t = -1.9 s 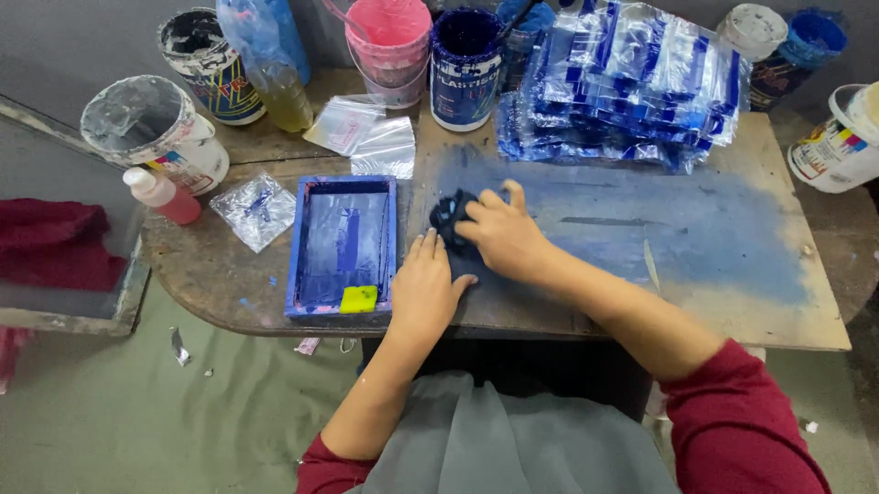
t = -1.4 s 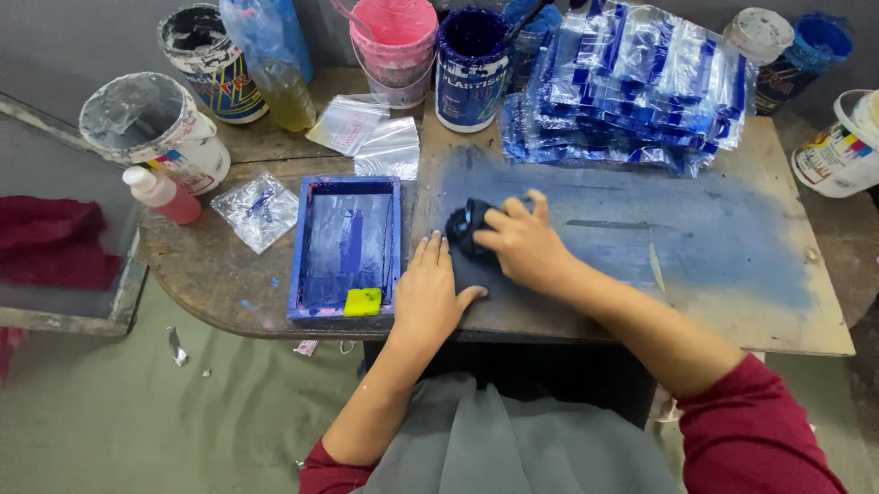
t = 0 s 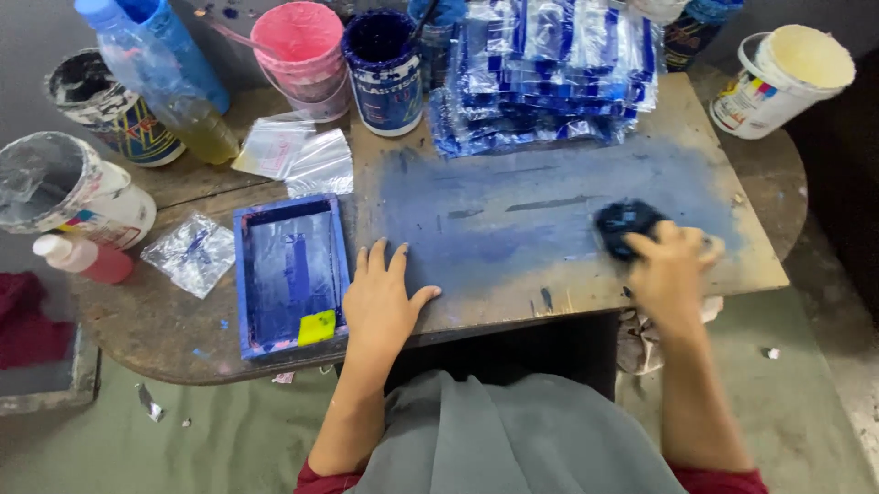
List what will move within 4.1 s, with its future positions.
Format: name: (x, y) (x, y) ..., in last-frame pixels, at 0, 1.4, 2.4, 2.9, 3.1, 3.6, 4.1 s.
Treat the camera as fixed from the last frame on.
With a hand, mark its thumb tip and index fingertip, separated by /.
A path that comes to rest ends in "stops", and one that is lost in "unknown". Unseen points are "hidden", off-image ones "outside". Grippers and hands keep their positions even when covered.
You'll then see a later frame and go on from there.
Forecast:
dark ink-stained rag: (628, 228) (586, 225) (641, 210) (452, 255) (453, 258) (699, 214) (464, 248)
left hand: (437, 287)/(401, 246) (397, 274)/(404, 247) (401, 279)/(405, 240) (402, 280)/(399, 238) (402, 278)/(401, 239) (405, 276)/(399, 240) (399, 261)/(400, 231)
right hand: (650, 264)/(626, 239) (600, 257)/(588, 243) (665, 236)/(644, 209) (458, 288)/(439, 274) (480, 291)/(448, 285) (716, 259)/(698, 217) (485, 273)/(463, 276)

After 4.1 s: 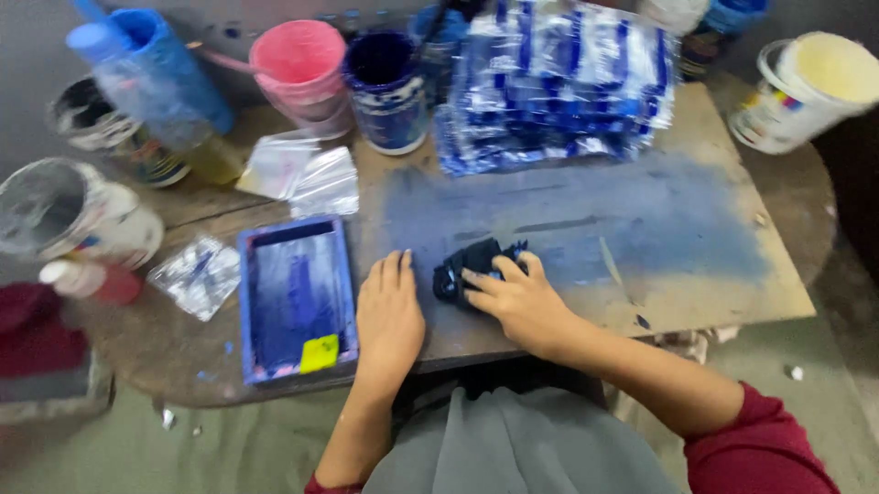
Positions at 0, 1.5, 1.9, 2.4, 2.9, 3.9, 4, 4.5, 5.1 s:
dark ink-stained rag: (471, 270) (549, 230) (587, 200) (459, 206) (428, 256) (669, 232) (692, 230) (643, 251) (444, 242)
left hand: (405, 285)/(406, 253) (537, 265)/(540, 219) (560, 223)/(571, 198) (433, 209)/(437, 205) (396, 285)/(398, 271) (630, 248)/(666, 206) (657, 251)/(679, 218) (613, 251)/(620, 238) (426, 266)/(427, 239)
right hand: (493, 297)/(470, 299) (566, 253)/(553, 255) (600, 219)/(584, 220) (466, 227)/(447, 233) (454, 283)/(424, 293) (700, 262)/(656, 250) (723, 259)/(686, 248) (648, 264)/(645, 240) (461, 257)/(450, 243)

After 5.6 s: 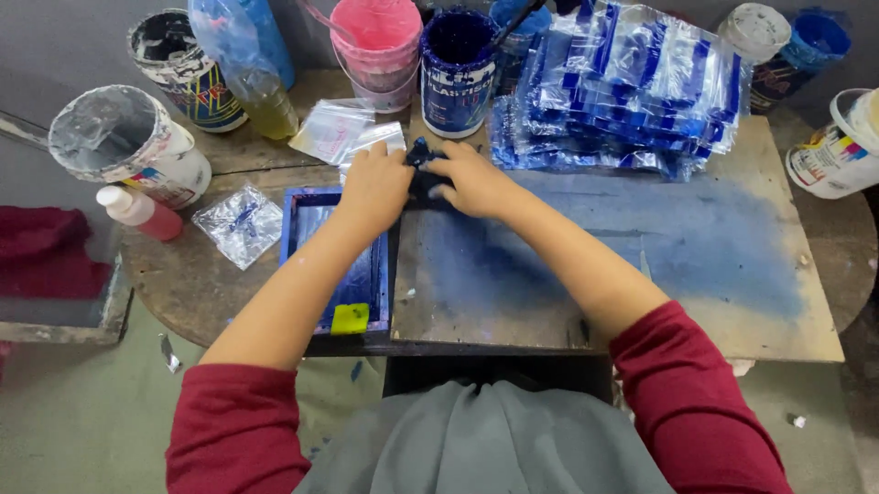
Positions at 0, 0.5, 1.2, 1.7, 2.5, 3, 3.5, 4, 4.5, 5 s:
dark ink-stained rag: (423, 173) (448, 251) (599, 249) (671, 250) (637, 254) (491, 247) (550, 259) (772, 299) (800, 281) (773, 271)
left hand: (401, 192)/(405, 174) (415, 285)/(420, 269) (553, 265)/(553, 251) (624, 251)/(625, 240) (592, 264)/(607, 243) (445, 268)/(458, 246) (490, 275)/(503, 252) (702, 296)/(715, 286) (728, 279)/(749, 264) (582, 392)/(641, 355)
right hand: (440, 188)/(428, 171) (461, 283)/(443, 262) (576, 276)/(574, 262) (643, 271)/(640, 254) (617, 271)/(618, 258) (477, 267)/(471, 252) (522, 276)/(520, 269) (733, 323)/(735, 304) (765, 301)/(772, 275) (758, 294)/(776, 270)

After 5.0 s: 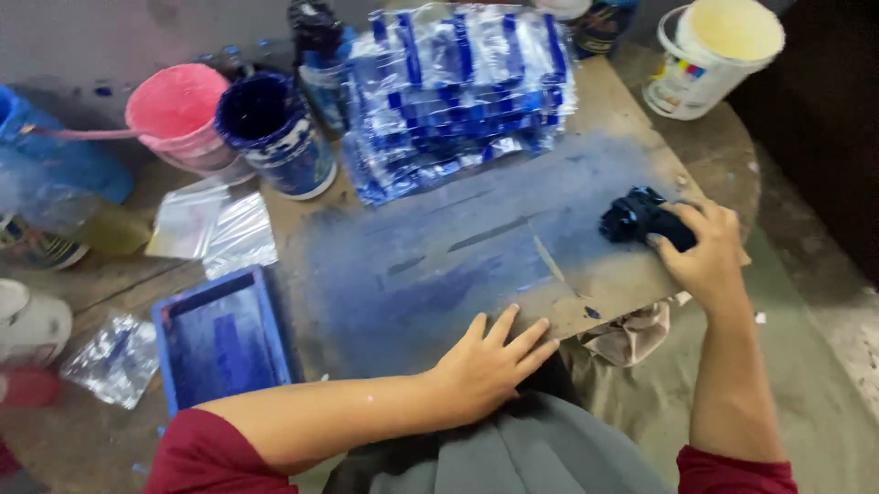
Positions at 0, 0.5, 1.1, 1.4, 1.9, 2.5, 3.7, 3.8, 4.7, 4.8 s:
dark ink-stained rag: (643, 221) (638, 223) (635, 217) (607, 168) (594, 94) (575, 83) (609, 93) stops
strip of clear plastic bags: hidden hidden hidden hidden hidden hidden (219, 224) (218, 222) (204, 192) (225, 197)
left hand: (518, 397)/(556, 343) (494, 371)/(522, 339) (494, 364)/(525, 338) (501, 384)/(513, 332) (557, 227)/(557, 195) (535, 182)/(539, 182) (217, 233)/(229, 228) (211, 231)/(223, 224) (214, 222)/(178, 171) (245, 228)/(226, 201)
right hand: (652, 236)/(660, 207) (648, 240)/(658, 214) (646, 231)/(654, 210) (625, 176)/(624, 156) (601, 106)/(600, 85) (571, 97)/(576, 73) (249, 230)/(230, 215) (243, 221)/(229, 218) (237, 192)/(224, 197) (241, 198)/(225, 202)

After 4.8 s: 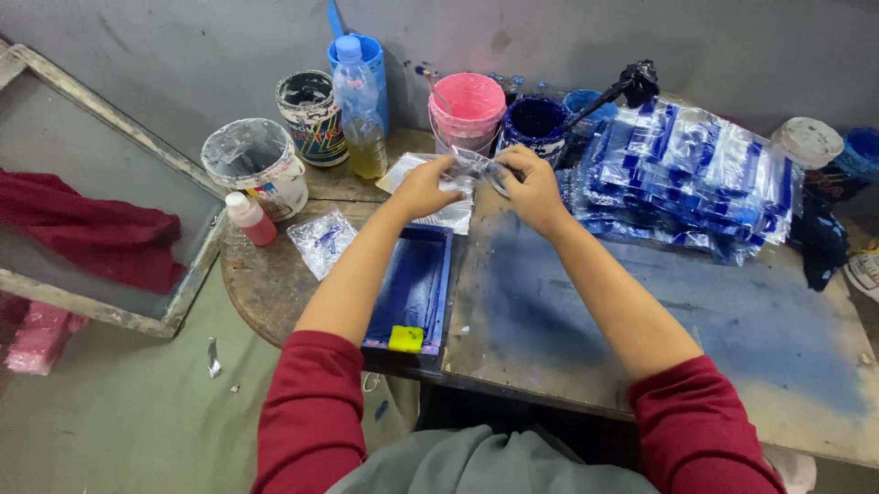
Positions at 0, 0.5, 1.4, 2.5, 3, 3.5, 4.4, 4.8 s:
strip of clear plastic bags: (475, 166) (501, 160) (593, 296) (574, 300) (569, 297) (563, 296) (596, 303) (596, 303)
left hand: (463, 196)/(460, 171) (435, 152)/(429, 135) (502, 279)/(501, 230) (486, 307)/(489, 265) (483, 305)/(483, 262) (486, 303)/(485, 252) (368, 361)/(337, 335) (348, 359)/(328, 338)
right hand: (497, 170)/(488, 167) (559, 174)/(548, 175) (725, 298)/(728, 280) (666, 329)/(666, 297) (664, 328)/(663, 297) (687, 319)/(677, 281) (480, 236)/(469, 225) (466, 239)/(453, 233)

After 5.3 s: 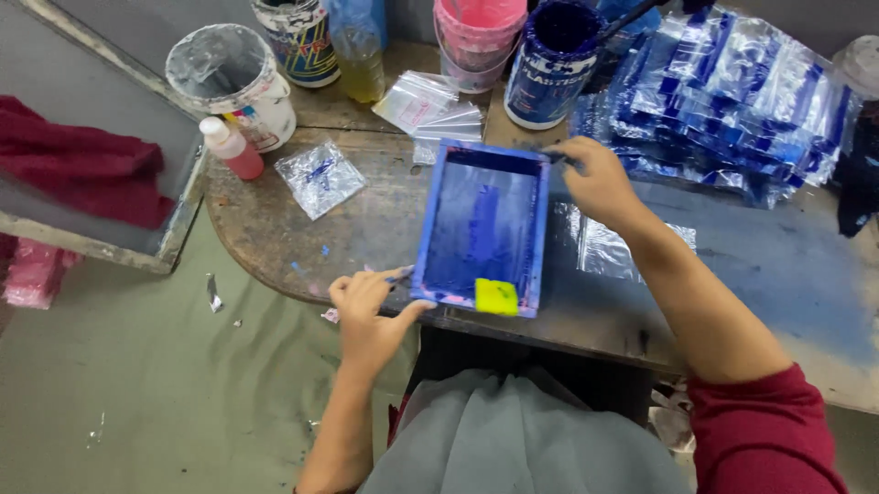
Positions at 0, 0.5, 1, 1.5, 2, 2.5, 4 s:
blue screen-printing frame with yellow squeegee: (483, 226) (513, 219) (499, 220) (505, 219) (581, 222) (543, 220) (508, 216)
left hand: (432, 301)/(410, 275) (462, 283)/(443, 257) (452, 287)/(430, 252) (460, 290)/(439, 248) (532, 302)/(512, 251) (498, 293)/(481, 251) (464, 281)/(446, 242)
right hand: (566, 170)/(546, 154) (587, 177)/(573, 155) (572, 190)/(557, 156) (564, 195)/(560, 151) (644, 183)/(629, 145) (607, 188)/(601, 151) (572, 184)/(569, 152)

